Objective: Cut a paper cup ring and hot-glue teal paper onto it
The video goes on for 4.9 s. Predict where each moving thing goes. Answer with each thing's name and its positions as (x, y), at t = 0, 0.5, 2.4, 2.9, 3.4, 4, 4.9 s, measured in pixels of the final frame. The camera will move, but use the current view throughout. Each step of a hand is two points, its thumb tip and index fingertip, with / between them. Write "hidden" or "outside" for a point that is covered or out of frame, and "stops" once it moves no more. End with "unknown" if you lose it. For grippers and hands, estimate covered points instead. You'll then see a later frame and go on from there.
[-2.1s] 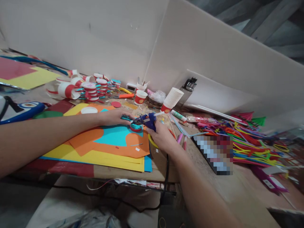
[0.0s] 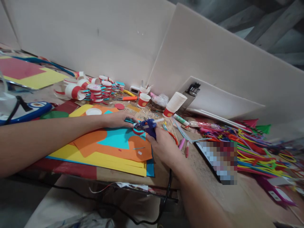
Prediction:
blue hot glue gun: (150, 126) (152, 124) (162, 123) (171, 117) (169, 117) (167, 118) (165, 117)
teal paper sheet: (119, 137) (119, 137) hidden (115, 128) (125, 126) (132, 134) (135, 133)
paper cup ring: (139, 130) (139, 130) hidden (137, 118) (141, 109) (142, 112) (142, 112)
right hand: (149, 134)/(149, 131) (149, 131)/(149, 127) (159, 131)/(159, 125) (165, 124)/(163, 122) unknown

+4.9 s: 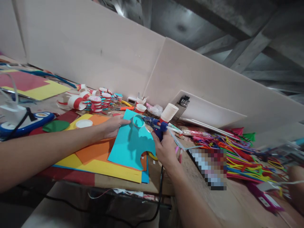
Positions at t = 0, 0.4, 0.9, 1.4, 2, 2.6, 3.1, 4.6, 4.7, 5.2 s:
teal paper sheet: (132, 141) (133, 140) (133, 141) (135, 137) (135, 140) (132, 138) (135, 138) (136, 129) stops
paper cup ring: (138, 122) (138, 121) (140, 122) (140, 116) (143, 118) (142, 117) (144, 118) (140, 112) stops
left hand: (134, 122)/(137, 120) (135, 121)/(138, 119) (135, 124)/(140, 121) (135, 118)/(139, 116) (136, 120)/(142, 117) (135, 118)/(141, 115) (136, 118)/(141, 115) (135, 114)/(139, 109) stops
right hand: (154, 132)/(155, 126) (154, 132)/(155, 129) (154, 132)/(155, 127) (155, 130)/(158, 124) (152, 131)/(153, 126) (153, 132)/(153, 126) (157, 129)/(160, 123) (156, 131)/(157, 128) (155, 132)/(155, 129) (150, 133)/(151, 126)

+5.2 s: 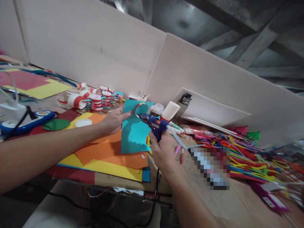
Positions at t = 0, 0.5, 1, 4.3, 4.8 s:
blue hot glue gun: (156, 124) (159, 123) (159, 123) (165, 135) hidden
teal paper sheet: (136, 128) (134, 132) (132, 136) (124, 105) (134, 113)
paper cup ring: (142, 111) (142, 112) (142, 115) (116, 86) (125, 95)
left hand: (135, 112)/(140, 109) (135, 113)/(140, 110) (136, 116)/(141, 114) (110, 92)/(113, 87) (121, 101)/(125, 94)
right hand: (151, 131)/(151, 125) (152, 130)/(154, 121) (153, 130)/(155, 121) (169, 125)/(167, 129) (158, 121)/(152, 121)

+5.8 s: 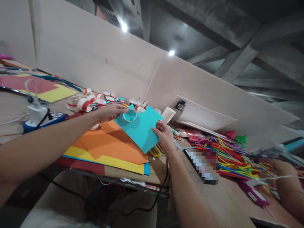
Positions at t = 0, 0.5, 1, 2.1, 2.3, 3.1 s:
teal paper sheet: (142, 127) (139, 108) (137, 95) (147, 95) (154, 104) (142, 108)
paper cup ring: (130, 115) (125, 104) (124, 99) (137, 108) (143, 117) (141, 125)
yellow and red handled scissors: (155, 149) (155, 149) (151, 139) (159, 125) (159, 126) (161, 131)
left hand: (129, 110)/(130, 112) (122, 101)/(124, 101) (121, 101)/(122, 98) (137, 112)/(137, 104) (143, 122)/(142, 115) (140, 118)/(136, 122)
right hand: (152, 128)/(155, 125) (161, 126)/(159, 128) (151, 144)/(154, 139) (149, 124)/(156, 120) unknown

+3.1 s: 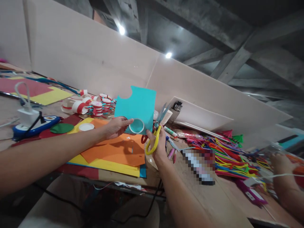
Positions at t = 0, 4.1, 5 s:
teal paper sheet: (137, 109) (131, 100) (132, 101)
paper cup ring: (137, 126) (134, 115) (134, 118)
yellow and red handled scissors: (155, 132) (146, 131) (147, 132)
left hand: (135, 120)/(132, 123) (130, 111)/(133, 112) (130, 113)/(132, 114)
right hand: (146, 130)/(153, 125) (138, 130)/(137, 131) (138, 130)/(138, 133)

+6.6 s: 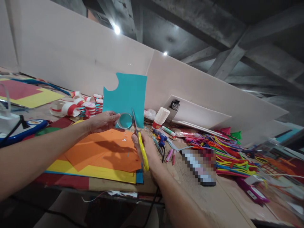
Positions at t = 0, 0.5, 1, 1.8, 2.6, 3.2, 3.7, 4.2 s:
teal paper sheet: (126, 99) (127, 99) (128, 100) (137, 101) (138, 103) (137, 103) (145, 104) (146, 105)
paper cup ring: (125, 121) (123, 121) (120, 121) (125, 119) (124, 120) (121, 119) (128, 116) (127, 118)
left hand: (122, 115)/(121, 121) (120, 115)/(119, 122) (120, 114)/(117, 120) (124, 116)/(130, 116) (121, 116)/(128, 118) (118, 116)/(124, 119) (123, 113)/(125, 113) (124, 117)/(128, 116)

